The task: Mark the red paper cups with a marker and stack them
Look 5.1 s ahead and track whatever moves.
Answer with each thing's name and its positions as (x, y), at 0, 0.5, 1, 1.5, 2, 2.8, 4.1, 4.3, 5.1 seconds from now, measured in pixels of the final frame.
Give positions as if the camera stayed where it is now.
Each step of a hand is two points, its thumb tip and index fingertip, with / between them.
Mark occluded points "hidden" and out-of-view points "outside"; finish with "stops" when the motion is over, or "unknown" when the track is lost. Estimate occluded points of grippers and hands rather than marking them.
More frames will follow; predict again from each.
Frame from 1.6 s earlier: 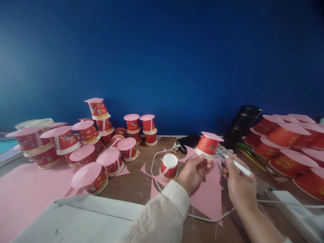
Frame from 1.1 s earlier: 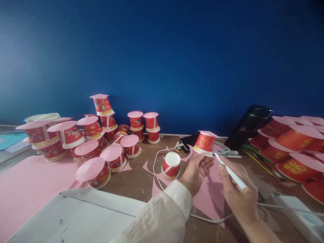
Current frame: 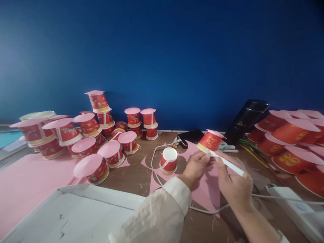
white marker with orange end: (229, 164) (229, 163) (233, 163) (233, 162) (238, 166) (226, 163) (230, 164) (231, 163) (234, 164)
left hand: (215, 152)/(214, 158) (214, 152)/(214, 158) (212, 150)/(213, 154) (205, 150)/(207, 152) (201, 150)/(205, 151) (204, 149)/(204, 152) (200, 149)/(203, 151) (201, 148)/(204, 151) (195, 150)/(199, 150)
right hand: (219, 159)/(215, 153) (219, 159)/(216, 154) (222, 158)/(218, 153) (222, 158)/(219, 154) (226, 159)/(223, 152) (215, 158)/(214, 154) (217, 158)/(215, 153) (218, 157)/(216, 153) (221, 158)/(217, 153)

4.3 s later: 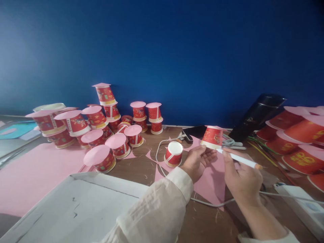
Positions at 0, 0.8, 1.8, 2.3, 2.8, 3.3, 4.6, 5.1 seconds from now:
red paper cup with pink disc top: (213, 137) (211, 137) (212, 137) (220, 140) (219, 137) (214, 136) stops
white marker with orange end: (239, 159) (243, 159) (251, 161) (247, 162) (241, 160) (233, 159) (238, 158) (237, 158)
left hand: (207, 144)/(210, 146) (201, 145)/(205, 145) (200, 144)/(204, 144) (207, 146)/(212, 148) (218, 148)/(219, 150) (216, 146)/(213, 147) (211, 145)/(211, 147) (211, 145)/(210, 147)
right hand: (225, 152)/(224, 149) (228, 154)/(224, 149) (238, 150)/(235, 146) (226, 149)/(229, 149) (227, 149)/(228, 149) (223, 155)/(218, 149) (226, 153)/(222, 148) (226, 153)/(222, 148)

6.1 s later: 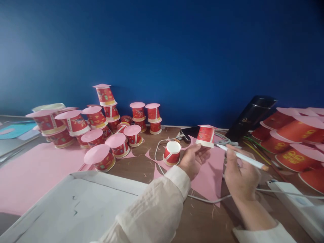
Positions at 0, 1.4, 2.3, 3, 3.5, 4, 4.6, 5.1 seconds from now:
red paper cup with pink disc top: (206, 136) (209, 138) (213, 137) stops
white marker with orange end: (242, 157) (232, 156) (224, 155) (230, 154) (235, 154) (235, 155) (236, 155) (232, 155)
left hand: (201, 143)/(203, 144) (201, 145)/(205, 145) (199, 143)/(201, 144) (210, 145)/(211, 148) (214, 147)/(213, 151) (213, 146)/(213, 150) (207, 144)/(207, 148) (207, 146)/(209, 148)
right hand: (229, 151)/(226, 146) (220, 151)/(217, 148) (218, 148)/(221, 152) unknown

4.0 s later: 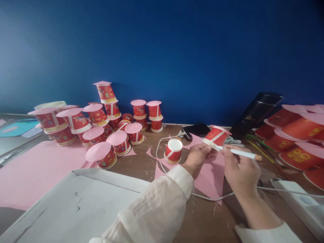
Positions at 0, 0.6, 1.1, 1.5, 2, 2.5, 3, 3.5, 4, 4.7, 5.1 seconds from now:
white marker with orange end: (238, 153) (240, 153) (235, 154) (237, 153) (239, 153) (239, 152) (227, 154) (234, 153) (242, 152) (244, 153) (240, 153)
left hand: (216, 144)/(215, 148) (210, 142)/(210, 146) (210, 144)/(211, 146) (207, 142)/(209, 144) (205, 143)/(208, 145) (202, 141)/(204, 142) (208, 141)/(211, 143) (212, 142)/(212, 144) (212, 142)/(212, 145) stops

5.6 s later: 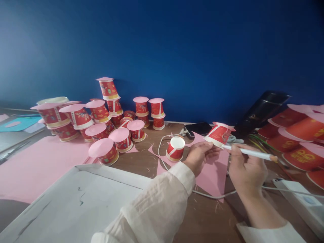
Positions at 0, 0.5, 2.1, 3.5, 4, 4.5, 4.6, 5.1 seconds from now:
red paper cup with pink disc top: (219, 134) (217, 134) (221, 134) (225, 133) (224, 133) (248, 108) (213, 92) (132, 111)
white marker with orange end: (250, 153) (254, 154) (238, 153) hidden hidden (243, 156) (242, 156) (239, 155)
left hand: (214, 141)/(215, 145) (210, 140)/(212, 143) (222, 145)/(219, 150) (217, 143)/(220, 147) (216, 142)/(216, 147) (225, 125)/(218, 135) (196, 114)/(193, 123) (135, 123)/(132, 126)
right hand: (234, 146)/(233, 145) (238, 147)/(236, 146) (225, 148)/(223, 144) unknown

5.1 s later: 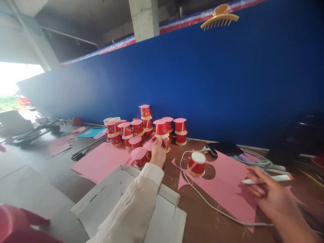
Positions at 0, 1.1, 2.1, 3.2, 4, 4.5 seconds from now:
red paper cup with pink disc top: (161, 128) (163, 133) (164, 131) (175, 144) stops
left hand: (162, 137)/(161, 139) (163, 144)/(162, 143) (165, 142)/(163, 142) (175, 150)/(173, 148) (182, 151)/(177, 149) (176, 152)/(172, 148)
right hand: (252, 166)/(246, 168) (248, 169)/(244, 169) (246, 167)/(243, 169) stops

